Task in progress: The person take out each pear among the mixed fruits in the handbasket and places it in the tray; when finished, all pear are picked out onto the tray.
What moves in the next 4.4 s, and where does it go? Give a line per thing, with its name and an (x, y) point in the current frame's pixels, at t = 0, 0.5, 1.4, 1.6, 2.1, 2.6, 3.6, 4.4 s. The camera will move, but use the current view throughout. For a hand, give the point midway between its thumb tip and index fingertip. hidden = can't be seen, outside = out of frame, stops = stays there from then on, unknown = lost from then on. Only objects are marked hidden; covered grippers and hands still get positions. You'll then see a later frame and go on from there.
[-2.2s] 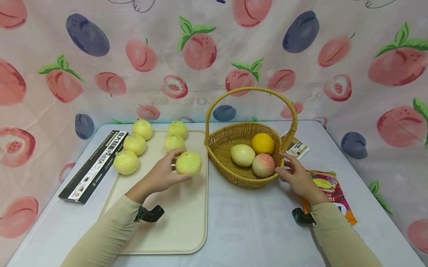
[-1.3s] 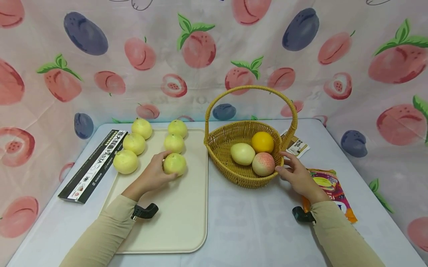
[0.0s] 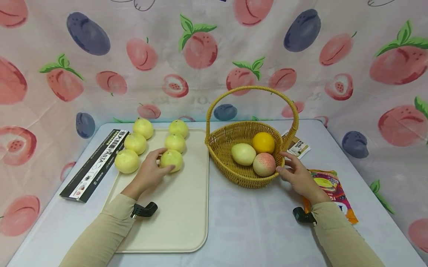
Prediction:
left hand: (171, 157) (171, 154) (210, 158) (220, 157) (240, 152) (246, 147) (248, 143) (248, 143)

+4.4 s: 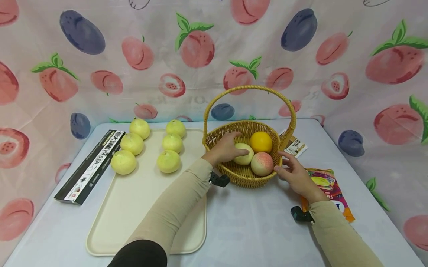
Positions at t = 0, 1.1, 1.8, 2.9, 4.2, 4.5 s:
pale yellow pear: (241, 154) (241, 154) (242, 154) (244, 148) (216, 150) (217, 150)
left hand: (246, 143) (246, 146) (247, 149) (249, 143) (224, 146) (224, 146)

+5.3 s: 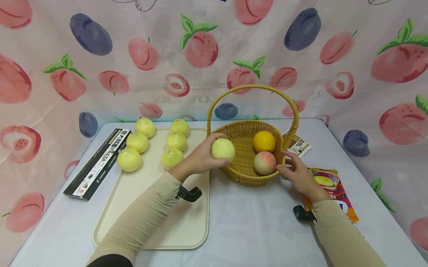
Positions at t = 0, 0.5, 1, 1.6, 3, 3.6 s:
pale yellow pear: (223, 151) (217, 149) (189, 147) (160, 148) (150, 156) (151, 161)
left hand: (229, 148) (223, 146) (196, 144) (163, 145) (153, 152) (154, 154)

